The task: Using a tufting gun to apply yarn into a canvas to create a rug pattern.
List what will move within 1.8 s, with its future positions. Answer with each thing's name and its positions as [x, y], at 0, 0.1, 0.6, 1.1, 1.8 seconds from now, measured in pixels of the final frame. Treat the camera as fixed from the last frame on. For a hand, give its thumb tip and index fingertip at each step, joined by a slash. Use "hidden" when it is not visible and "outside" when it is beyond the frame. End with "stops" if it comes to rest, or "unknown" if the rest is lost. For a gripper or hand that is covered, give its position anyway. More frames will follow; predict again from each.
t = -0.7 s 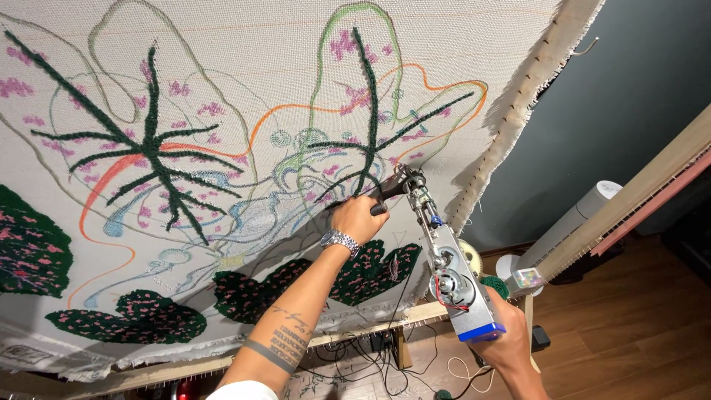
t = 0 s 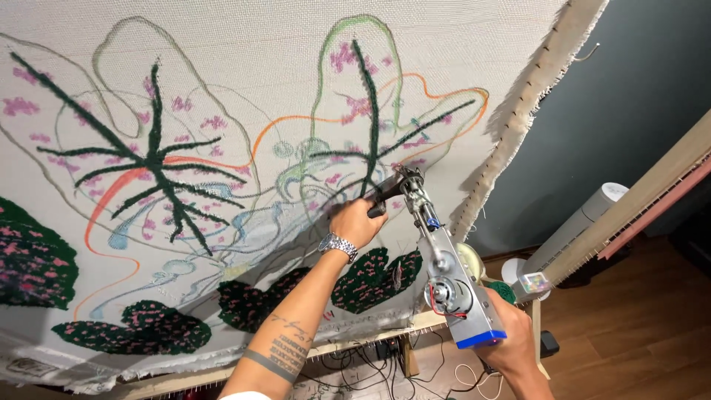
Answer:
silver tufting gun: [443, 264] [442, 264] [434, 263] [424, 257] [417, 257]
left hand: [387, 216]/[375, 211] [386, 215]/[373, 207] [380, 211]/[368, 213] [371, 208]/[360, 205] [361, 207]/[349, 201]
right hand: [457, 327]/[470, 288] [458, 323]/[469, 287] [459, 324]/[469, 282] [459, 314]/[465, 277] [449, 305]/[455, 273]

